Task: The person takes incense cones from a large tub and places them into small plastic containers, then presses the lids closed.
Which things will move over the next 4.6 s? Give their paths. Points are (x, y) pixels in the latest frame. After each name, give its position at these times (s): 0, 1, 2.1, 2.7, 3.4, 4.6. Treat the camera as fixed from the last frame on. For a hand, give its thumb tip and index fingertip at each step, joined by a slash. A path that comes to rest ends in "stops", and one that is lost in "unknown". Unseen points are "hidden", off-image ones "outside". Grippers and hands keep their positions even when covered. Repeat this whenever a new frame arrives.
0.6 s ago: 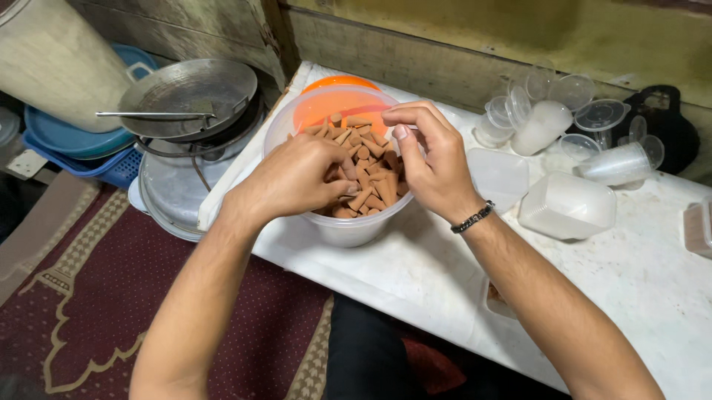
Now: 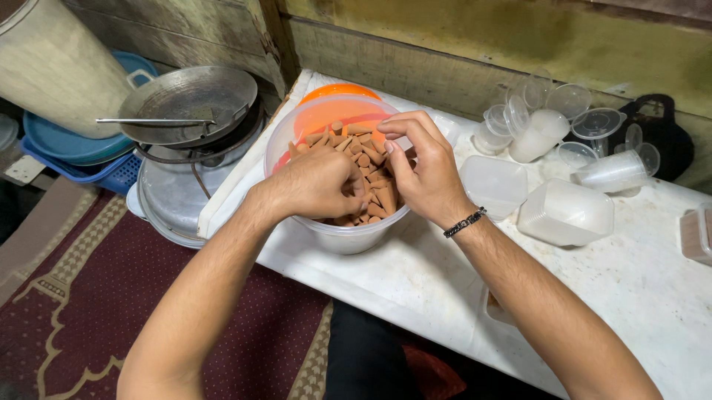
brown incense cone: hidden (571, 299) (530, 315) stops
left hand: (358, 208)/(356, 206) (566, 296)/(552, 293) (498, 278)/(506, 274) stops
right hand: (390, 142)/(378, 130) (587, 308)/(596, 299) (541, 323)/(540, 319) stops

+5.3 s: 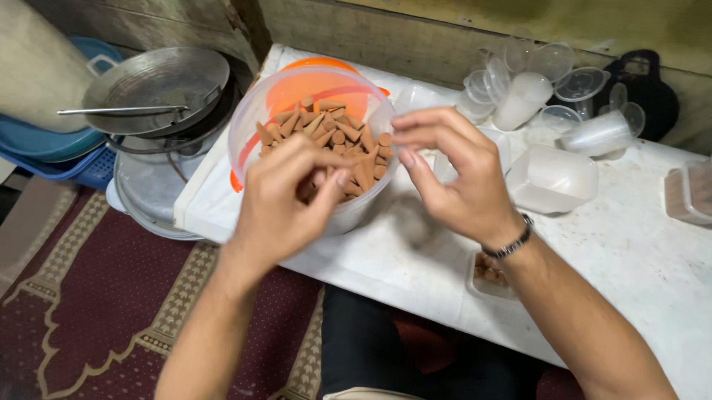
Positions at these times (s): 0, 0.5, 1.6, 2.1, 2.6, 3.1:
brown incense cone: hidden hidden (353, 172) (503, 281) (507, 283) (483, 282)
left hand: (347, 170)/(354, 164) (332, 189)/(335, 181) (356, 177)/(350, 171) (507, 280)/(519, 251) (511, 288)/(528, 240) (478, 241)/(489, 238)
right hand: (402, 149)/(390, 141) (355, 109)/(336, 98) (419, 115)/(417, 100) (538, 272)/(533, 261) (526, 284)/(522, 282) (490, 284)/(490, 282)

